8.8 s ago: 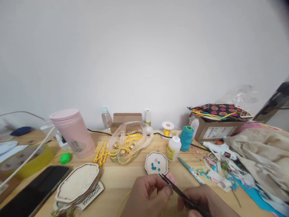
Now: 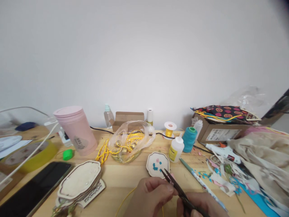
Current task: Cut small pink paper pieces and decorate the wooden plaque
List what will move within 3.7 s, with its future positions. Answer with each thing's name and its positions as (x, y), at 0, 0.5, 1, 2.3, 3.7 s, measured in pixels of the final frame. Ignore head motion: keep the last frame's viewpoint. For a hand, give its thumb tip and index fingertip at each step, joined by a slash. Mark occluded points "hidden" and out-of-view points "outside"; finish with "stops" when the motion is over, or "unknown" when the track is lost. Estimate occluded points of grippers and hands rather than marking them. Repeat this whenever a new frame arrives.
black scissors: hidden (194, 180) hidden (193, 180) (207, 182)
pink patterned paper sheet: (172, 180) (172, 180) (172, 180) (182, 198) (189, 187)
small pink paper cutout: (173, 185) (167, 180) hidden (164, 164) (164, 164)
left hand: (172, 187)/(171, 189) (165, 177)/(168, 185) (157, 163)/(155, 166) (171, 195)/(174, 197) (188, 185)/(184, 197)

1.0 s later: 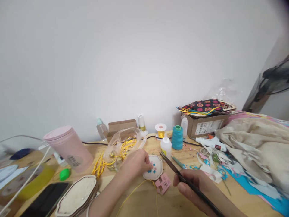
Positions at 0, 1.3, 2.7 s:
black scissors: hidden (180, 176) (190, 175)
pink patterned paper sheet: (163, 183) (173, 195) (175, 183)
left hand: (150, 166)/(148, 169) (165, 194)/(167, 195) (173, 181)/(173, 193)

